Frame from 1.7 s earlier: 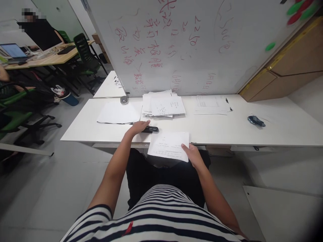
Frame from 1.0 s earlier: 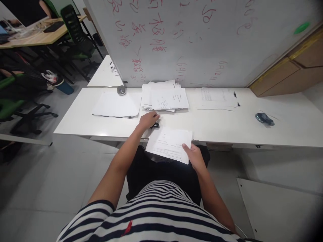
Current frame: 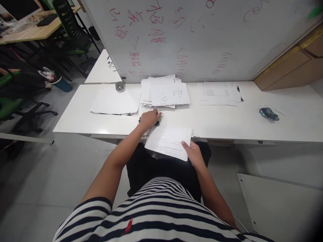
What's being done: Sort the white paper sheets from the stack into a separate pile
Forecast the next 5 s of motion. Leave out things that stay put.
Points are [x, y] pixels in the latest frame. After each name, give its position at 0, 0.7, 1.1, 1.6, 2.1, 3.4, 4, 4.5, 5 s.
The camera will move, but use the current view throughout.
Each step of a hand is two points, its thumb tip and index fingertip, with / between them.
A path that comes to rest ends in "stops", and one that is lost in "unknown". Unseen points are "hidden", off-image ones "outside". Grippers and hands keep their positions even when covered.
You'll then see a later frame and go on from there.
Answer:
white sheets with lines of text: [169, 142] [171, 140] [170, 142] [179, 147] [193, 144] [209, 92] [219, 92] stops
left hand: [161, 113]/[157, 116] [161, 113]/[156, 117] [158, 110]/[155, 118] [156, 110]/[153, 117] [155, 126]/[152, 121] [157, 125]/[151, 120] unknown
right hand: [183, 142]/[180, 140] [184, 141]/[182, 140] [183, 142]/[181, 140] [196, 148]/[191, 145] [209, 147]/[205, 145] [186, 102]/[188, 97] [198, 99]/[206, 97] [201, 94]/[211, 95] [208, 93]/[215, 94]

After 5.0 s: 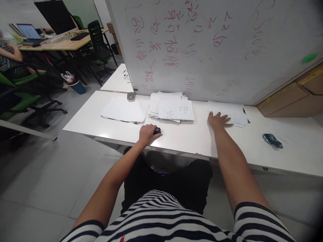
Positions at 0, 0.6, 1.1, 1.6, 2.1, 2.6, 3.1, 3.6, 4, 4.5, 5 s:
white sheets with handwritten notes: [175, 110] [175, 110] [171, 108] [169, 109] [171, 107] [178, 99] [179, 146] [176, 154] [185, 158] [182, 135] [182, 150]
left hand: [161, 134]/[156, 129] [160, 133]/[156, 128] [161, 134]/[156, 129] [161, 134]/[156, 130] [161, 134]/[156, 129] [160, 134]/[158, 127] [172, 144]/[172, 146] [162, 151]/[167, 152] [170, 156]/[171, 157] [169, 142]/[169, 138] [161, 139]/[161, 132]
right hand: [212, 112]/[219, 114] [174, 119]/[172, 115] [174, 116]/[172, 116] [173, 116]/[172, 108] [173, 113]/[173, 111] [180, 112]/[181, 112] [191, 161]/[184, 151] [172, 169]/[173, 156] [200, 161]/[202, 154] [192, 144]/[192, 141] [197, 157]/[195, 153]

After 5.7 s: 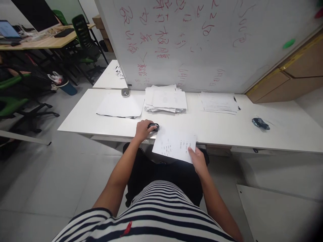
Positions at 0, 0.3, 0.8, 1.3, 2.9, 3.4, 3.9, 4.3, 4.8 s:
black stapler: [151, 126] [151, 126] [153, 129] [153, 126] [154, 121] [155, 120] [155, 120] [154, 120] [150, 119]
white sheets with handwritten notes: [175, 144] [169, 143] [170, 144] [170, 143] hidden [218, 100] stops
white sheets with faint print: [167, 98] [167, 98] [167, 98] [167, 98] [167, 98] [167, 98] [165, 100] [164, 101] [182, 125]
left hand: [155, 125]/[153, 124] [155, 126]/[154, 125] [154, 125]/[156, 127] [152, 120]/[154, 125] [154, 115]/[154, 120] [154, 114]/[154, 120] [154, 114]/[154, 118] [153, 115]/[154, 119] [159, 123]/[161, 120]
right hand: [188, 147]/[187, 145] [184, 143]/[182, 141] [181, 147]/[179, 144] [182, 146]/[180, 143] unknown

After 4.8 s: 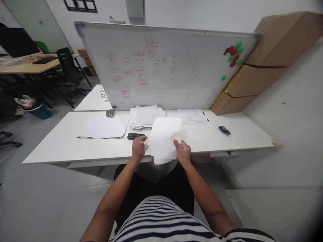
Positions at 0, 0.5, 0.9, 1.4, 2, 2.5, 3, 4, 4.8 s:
white sheets with faint print: [165, 139] [168, 149] [162, 143] [160, 139] [160, 154] [163, 155] [167, 153] [163, 149] [154, 150]
left hand: [145, 140]/[147, 136] [157, 148]/[155, 150] [157, 140]/[154, 133] [155, 141]/[153, 138] [152, 152]/[152, 151] [158, 153]/[161, 152] [148, 137]/[148, 135] [137, 129]/[136, 137] [141, 131]/[138, 136]
right hand: [175, 140]/[181, 149] [178, 152]/[178, 156] [173, 141]/[173, 140] [170, 146]/[171, 143] [169, 169]/[162, 161] [178, 163]/[173, 159] [179, 160]/[176, 162] [175, 157]/[172, 158] [167, 157]/[164, 158]

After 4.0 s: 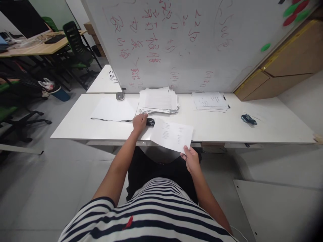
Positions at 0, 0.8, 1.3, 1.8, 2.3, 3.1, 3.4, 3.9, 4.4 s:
white sheets with faint print: [172, 136] [163, 137] [163, 138] [195, 121] [209, 99] stops
right hand: [185, 145]/[182, 146] [177, 145]/[173, 145] [176, 145]/[172, 148] [210, 127]/[209, 130] [221, 101]/[220, 102] [185, 104]/[186, 100] [161, 110]/[160, 106] [164, 108]/[164, 110] [164, 109]/[164, 112]

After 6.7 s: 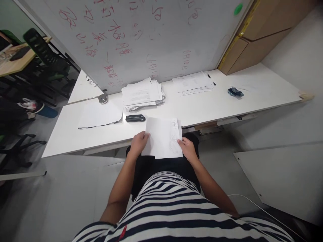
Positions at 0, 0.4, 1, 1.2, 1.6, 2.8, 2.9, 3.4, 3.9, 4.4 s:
black stapler: [135, 118] [135, 118] [135, 118] [135, 118] [135, 118] [138, 119] [139, 120] [139, 121] [140, 121] [141, 123]
white sheets with a sketch: [175, 136] [172, 140] [173, 128] [165, 118] [164, 115] [170, 132] [169, 132] [163, 131] [165, 133] [159, 134]
single white paper sheet: [158, 137] [135, 67] [139, 93] stops
left hand: [149, 132]/[147, 138] [136, 82]/[137, 80] [157, 114]/[149, 104] [163, 124]/[152, 104] [152, 120]/[152, 118] [139, 121]/[137, 116] [140, 122]/[137, 118] [140, 123]/[138, 119] [141, 123]/[139, 120] [141, 121]/[141, 120]
right hand: [178, 140]/[177, 141] [182, 140]/[181, 141] [187, 128]/[183, 124] [179, 116]/[173, 114] [179, 113]/[182, 100] [183, 137]/[181, 135] [182, 137]/[181, 135] [177, 133]/[176, 130] [178, 135]/[177, 132] [171, 134]/[169, 132]

